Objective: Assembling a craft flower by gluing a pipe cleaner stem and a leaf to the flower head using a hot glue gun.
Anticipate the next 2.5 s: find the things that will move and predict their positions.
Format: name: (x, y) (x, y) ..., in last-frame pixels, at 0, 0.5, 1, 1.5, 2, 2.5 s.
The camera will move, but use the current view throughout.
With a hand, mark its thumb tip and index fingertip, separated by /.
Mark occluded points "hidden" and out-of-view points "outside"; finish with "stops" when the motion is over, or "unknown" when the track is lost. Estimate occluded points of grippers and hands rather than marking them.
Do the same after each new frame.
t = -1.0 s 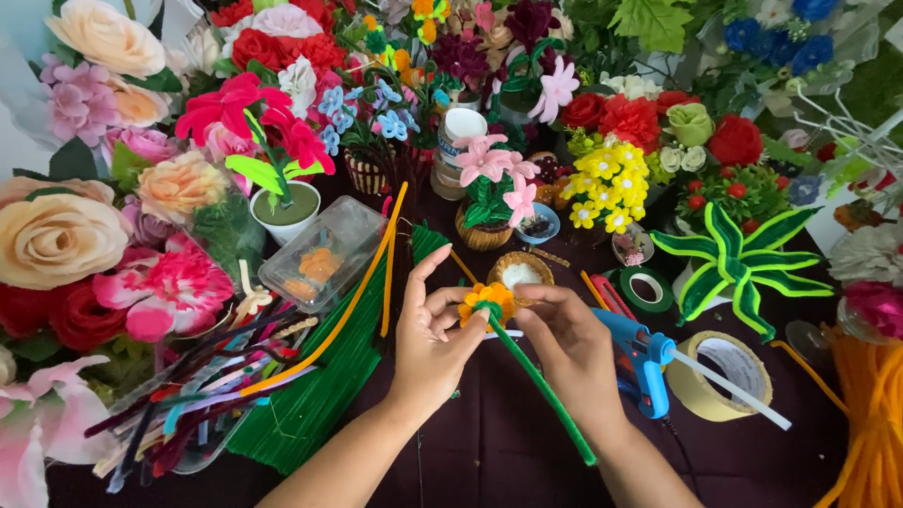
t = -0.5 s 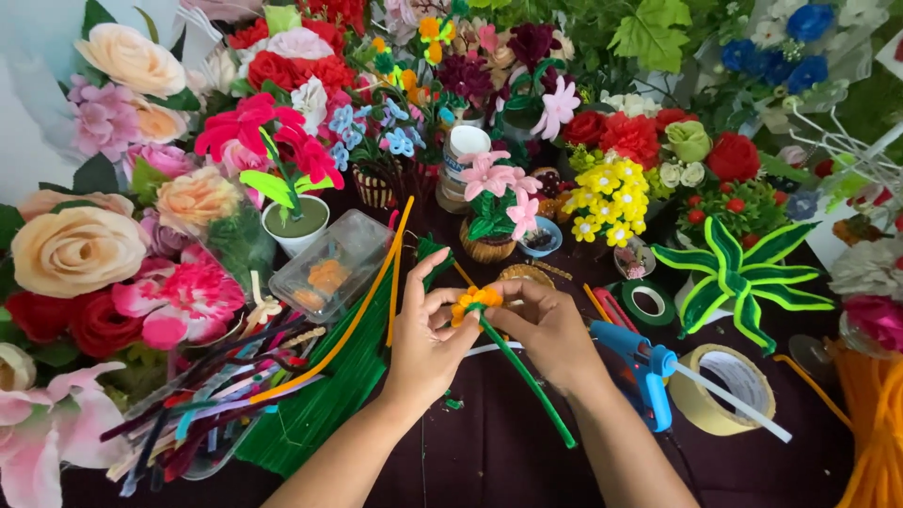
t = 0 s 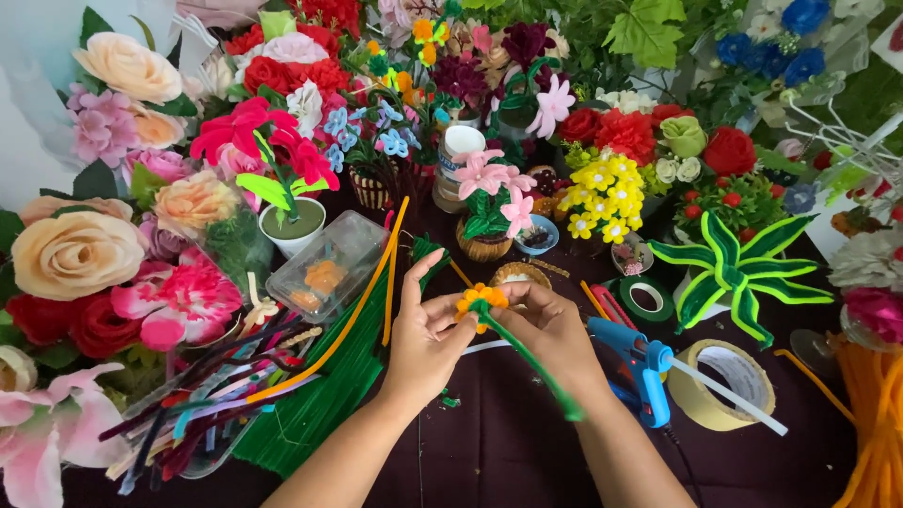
orange pipe cleaner flower with green stem: (498, 326) (484, 297) (496, 303) (500, 342) stops
left hand: (475, 320)/(443, 253) (465, 314)/(444, 262) (467, 320)/(446, 267) (474, 333)/(455, 253) (490, 329)/(477, 263) (485, 320)/(488, 278)
right hand: (488, 314)/(490, 297) (537, 283)/(517, 297) (496, 319)/(492, 305) (483, 332)/(488, 316) (494, 314)/(497, 287) (500, 313)/(502, 291)

